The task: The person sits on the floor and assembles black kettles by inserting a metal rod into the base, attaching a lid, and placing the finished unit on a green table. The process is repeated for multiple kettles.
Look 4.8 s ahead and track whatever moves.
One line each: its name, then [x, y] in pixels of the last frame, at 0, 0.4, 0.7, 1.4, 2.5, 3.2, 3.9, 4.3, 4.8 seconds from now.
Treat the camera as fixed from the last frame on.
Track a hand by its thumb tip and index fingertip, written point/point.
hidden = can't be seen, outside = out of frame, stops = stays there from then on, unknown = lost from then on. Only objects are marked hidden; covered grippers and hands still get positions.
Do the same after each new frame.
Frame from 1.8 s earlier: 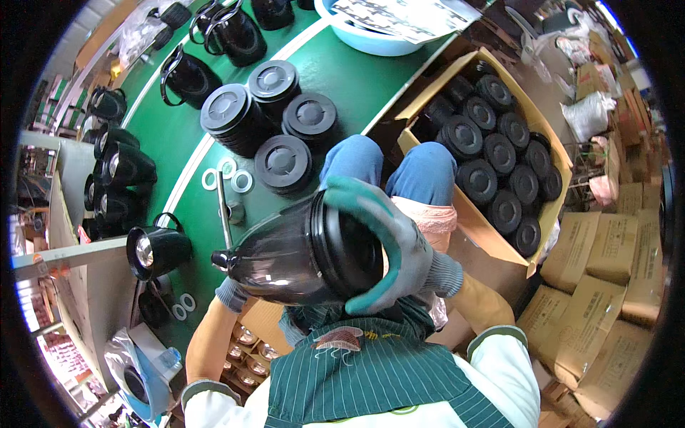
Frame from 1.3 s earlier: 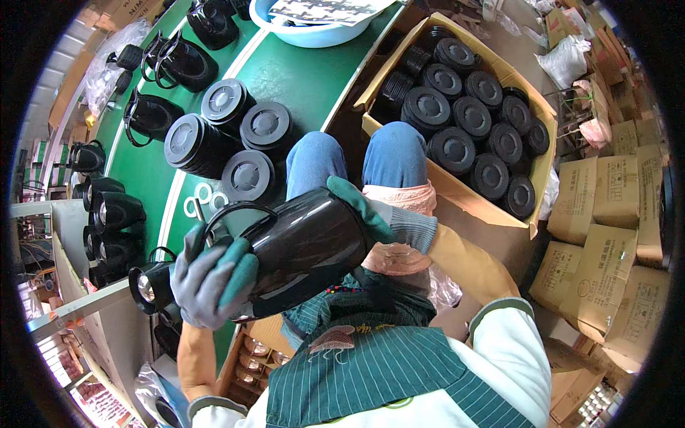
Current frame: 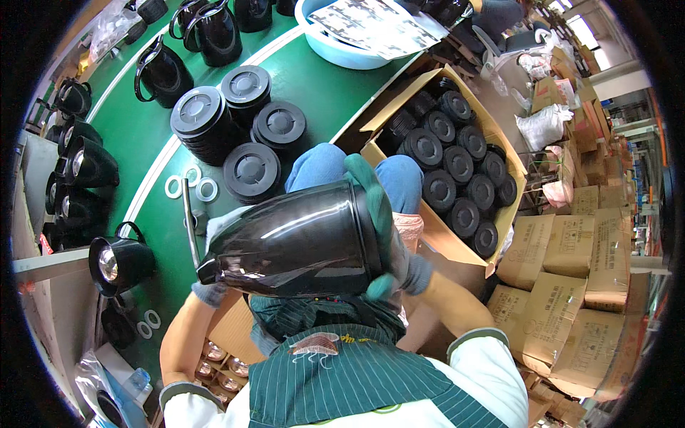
black kettle: [289, 244] [283, 234] [297, 228] [372, 236] [332, 282] [332, 282] [359, 214] [134, 142] [139, 104]
metal T-handle wrench: [192, 221] [192, 221] [192, 221] [192, 221] [353, 226] [345, 226] [194, 220] stops
round black base cap: [369, 230] [359, 223] [374, 215] hidden [331, 267] [331, 267] [433, 182] hidden hidden
left hand: [251, 226]/[253, 204] [244, 220]/[249, 202] [252, 217]/[248, 187] [279, 266]/[275, 231] [345, 225]/[332, 191] [356, 190]/[374, 172] [219, 249]/[183, 232] [149, 210]/[99, 205] [136, 125]/[107, 112]
right hand: [368, 243]/[365, 179] [374, 225]/[363, 183] [400, 244]/[393, 169] [403, 243]/[398, 191] [374, 193]/[353, 185] [356, 333]/[347, 304] [409, 244]/[418, 180] [284, 145]/[239, 138] [275, 273]/[244, 249]

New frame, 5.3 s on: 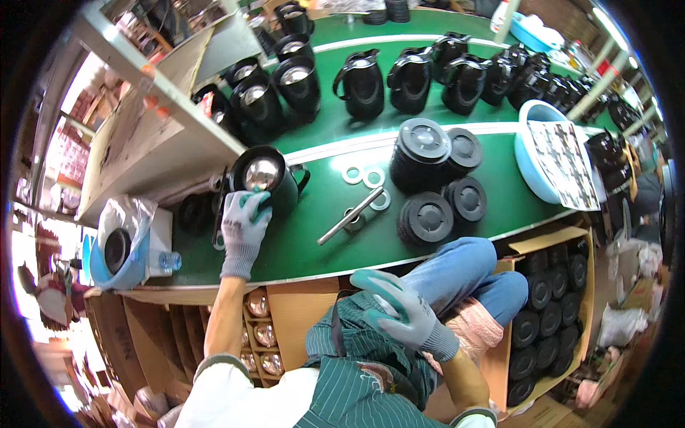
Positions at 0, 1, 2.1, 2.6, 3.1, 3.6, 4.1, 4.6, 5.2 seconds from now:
black kettle: [264, 182] [358, 279] [372, 287] [389, 275] [415, 296] [417, 283] [430, 284] [427, 280] [452, 294]
round black base cap: [428, 217] [428, 217] [457, 319] [500, 339] [484, 332] [475, 317] [482, 313] [490, 312] [499, 325]
left hand: [268, 213]/[265, 196] [344, 289]/[356, 274] [336, 248]/[356, 259] [385, 256]/[400, 260] [396, 266]/[408, 265] [404, 256]/[409, 235] [406, 247]/[415, 232] [393, 239]/[399, 227] [423, 257]/[432, 239]
right hand: [370, 319]/[363, 273] [411, 348]/[422, 323] [415, 361]/[476, 303] [449, 385]/[523, 317] [442, 378]/[507, 311] [457, 354]/[501, 303] [466, 346]/[502, 298] [465, 349]/[506, 300] [495, 329]/[511, 298]

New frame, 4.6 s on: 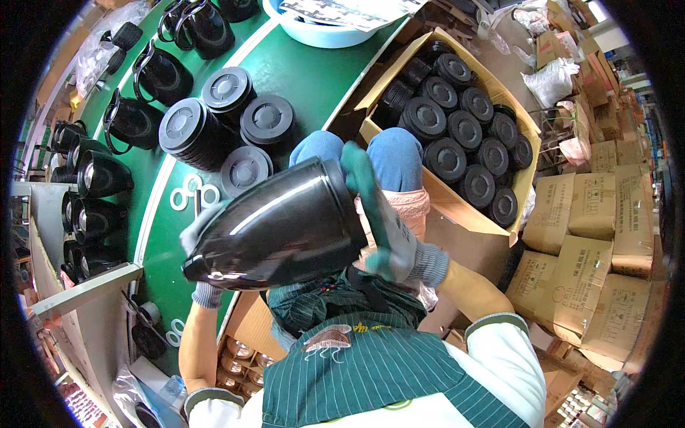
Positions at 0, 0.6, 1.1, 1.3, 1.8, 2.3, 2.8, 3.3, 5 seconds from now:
black kettle: [274, 229] [303, 216] [297, 224] [310, 216] [389, 201] [345, 239] [344, 271] stops
metal T-handle wrench: [198, 202] [198, 202] [198, 202] [198, 202] [198, 202] [198, 227] [336, 175] [346, 199] [337, 229]
round black base cap: [347, 205] [387, 198] [391, 209] [407, 200] [375, 213] [345, 225] [337, 254] stops
left hand: [225, 225]/[223, 209] [251, 217]/[246, 193] [251, 243]/[238, 212] [251, 222]/[245, 193] [342, 265]/[327, 187] [206, 240]/[189, 230] [324, 208]/[315, 165] [348, 246]/[327, 203] [314, 204]/[334, 167]
right hand: [360, 261]/[354, 177] [384, 207]/[375, 161] [402, 235]/[383, 167] [396, 223]/[403, 176] [422, 183]/[408, 159] [365, 263]/[343, 183] [389, 204]/[358, 150] [335, 169]/[322, 147] [408, 277]/[397, 275]

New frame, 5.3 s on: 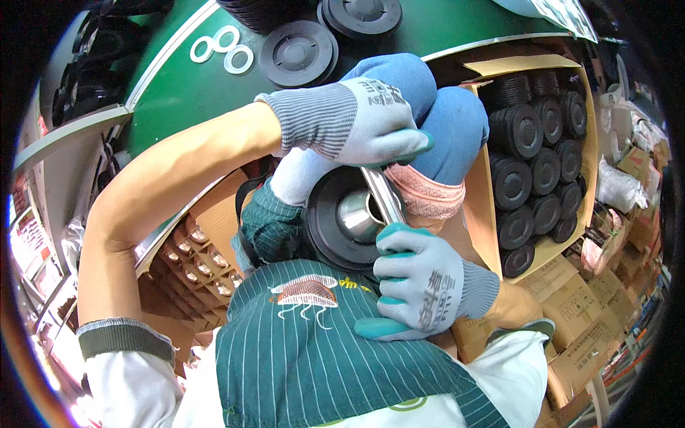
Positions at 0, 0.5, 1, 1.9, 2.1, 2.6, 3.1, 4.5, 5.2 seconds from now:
black kettle: [348, 230] [348, 230] [348, 230] [348, 230] [348, 230] [348, 230] [348, 230] outside outside
metal T-handle wrench: [380, 201] [368, 204] [371, 211] [362, 227] [369, 181] [365, 136] [377, 184] [155, 125] [155, 125]
left hand: [419, 146]/[392, 146] [459, 185]/[449, 180] [507, 165]/[469, 224] [398, 157]/[400, 134] [394, 186]/[379, 142] [369, 218]/[343, 143] [335, 231]/[362, 164] [264, 41]/outside unknown
right hand: [387, 322]/[397, 300] [304, 321]/[325, 309] [295, 331]/[314, 313] [529, 221]/[434, 193] [487, 211]/[459, 151] [403, 96]/[381, 98] [450, 171]/[426, 159] outside outside

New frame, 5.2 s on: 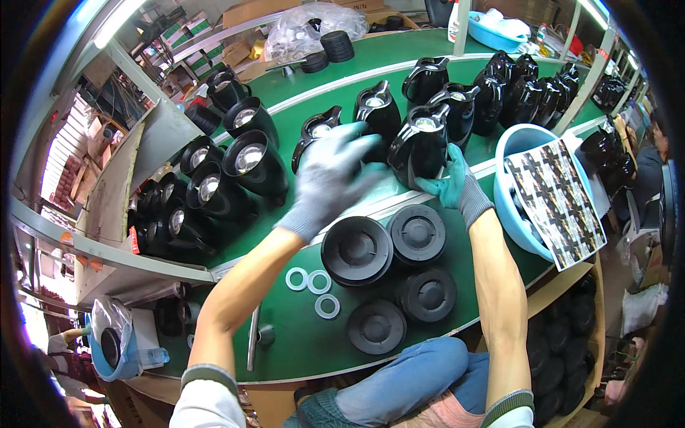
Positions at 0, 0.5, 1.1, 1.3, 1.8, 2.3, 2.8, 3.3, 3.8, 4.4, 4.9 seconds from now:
black kettle: [255, 166] [251, 170] [324, 397] [316, 380] [298, 358] [305, 381] [328, 413] [335, 411] [330, 413] [346, 419] [342, 417]
round black base cap: [376, 326] [376, 326] [376, 326] [376, 326] [371, 325] [349, 420] outside outside outside outside outside
left hand: [373, 173]/[369, 136] [249, 195]/[243, 174] [253, 372]/[241, 336] [293, 386]/[298, 353] [301, 381]/[313, 362] [292, 372]/[302, 362] [287, 373]/[289, 359] [295, 364]/[304, 350] [326, 399]/[349, 382] [316, 400]/[320, 377] [306, 389]/[311, 373]
right hand: [449, 143]/[433, 148] [435, 184]/[442, 158] outside/[369, 423] outside [368, 346]/[376, 290] outside/[365, 384] outside/[429, 405] outside outside outside/[425, 414] outside/[428, 410]

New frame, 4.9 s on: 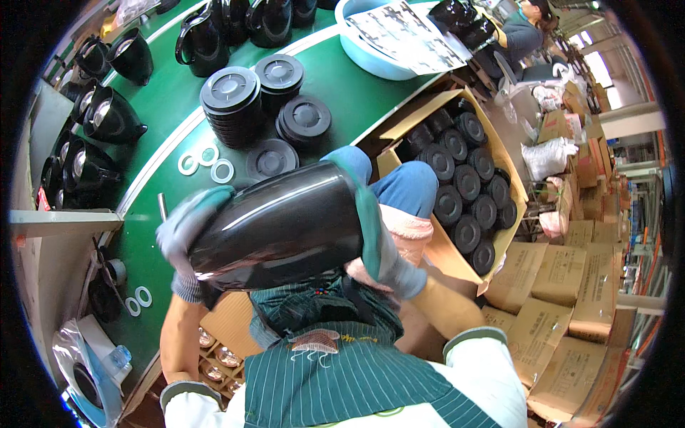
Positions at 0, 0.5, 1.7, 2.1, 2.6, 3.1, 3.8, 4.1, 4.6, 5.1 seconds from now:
black kettle: [276, 230] [294, 227] [134, 98] [165, 63] [169, 58] stops
black kettle: [131, 57] [131, 57] [131, 57] [131, 57] [132, 48] [106, 62] [238, 240] [232, 256] [232, 259] [240, 259]
round black base cap: [353, 209] [400, 212] hidden hidden hidden hidden hidden hidden hidden hidden
round black base cap: [272, 162] [272, 162] [272, 162] [272, 162] [272, 162] [272, 162] [272, 162] [272, 162] [265, 189] [297, 234]
left hand: [229, 224]/[225, 200] [226, 217]/[224, 195] [107, 121]/[102, 109] [156, 54]/[147, 47] [132, 51]/[131, 40] [73, 91]/[74, 67] [212, 267]/[209, 247] [212, 254]/[229, 239] [226, 264]/[231, 246] [232, 265]/[242, 248]
right hand: [336, 259]/[352, 178] [387, 238]/[364, 166] [342, 199]/[309, 203] [342, 202]/[314, 214] [330, 206]/[305, 211] [245, 157]/[230, 82] [286, 279]/[290, 247] [275, 230]/[263, 194] [272, 235]/[260, 148] [316, 293]/[292, 186]

